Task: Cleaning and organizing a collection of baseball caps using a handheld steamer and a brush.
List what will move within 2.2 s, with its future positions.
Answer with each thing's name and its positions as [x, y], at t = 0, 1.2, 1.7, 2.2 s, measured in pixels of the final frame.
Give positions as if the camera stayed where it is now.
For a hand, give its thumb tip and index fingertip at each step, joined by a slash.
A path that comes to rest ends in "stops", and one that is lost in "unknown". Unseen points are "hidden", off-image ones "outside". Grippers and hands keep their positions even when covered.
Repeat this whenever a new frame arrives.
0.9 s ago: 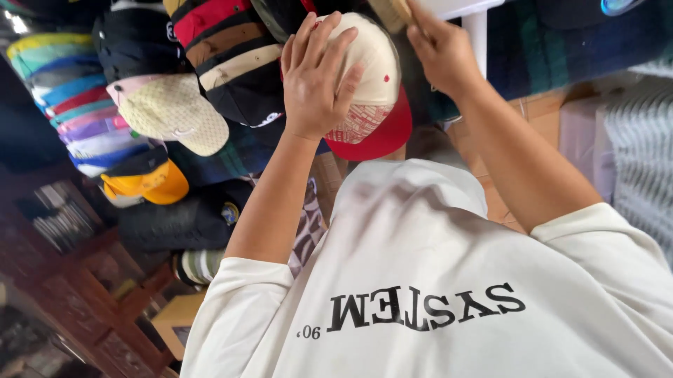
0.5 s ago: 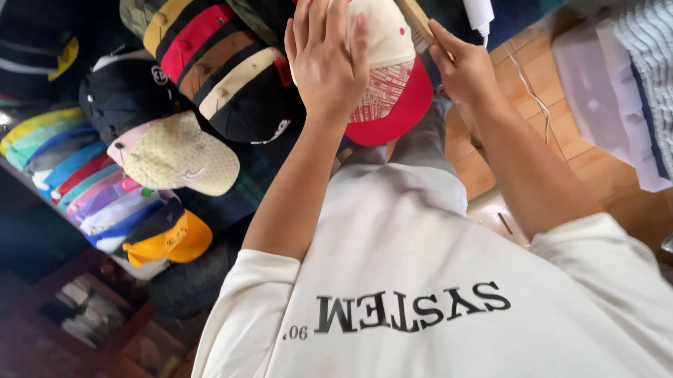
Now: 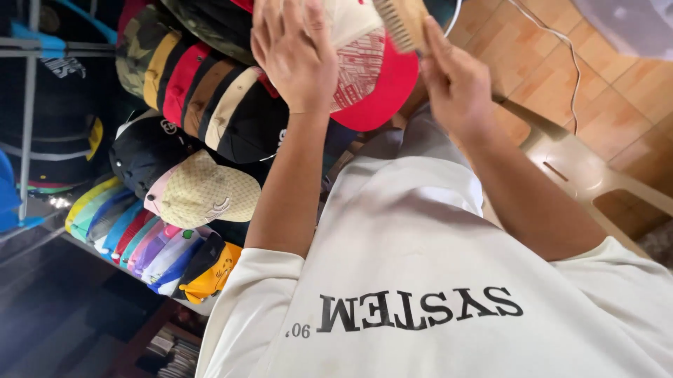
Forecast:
wooden cleaning brush: [404, 21] [410, 132] [402, 67] [376, 31]
left hand: [314, 11]/outside [311, 13]/outside [318, 9]/outside [343, 97]/[308, 68]
right hand: [428, 60]/[432, 21] [430, 170]/[425, 140] [414, 114]/[412, 81] [410, 83]/[407, 22]

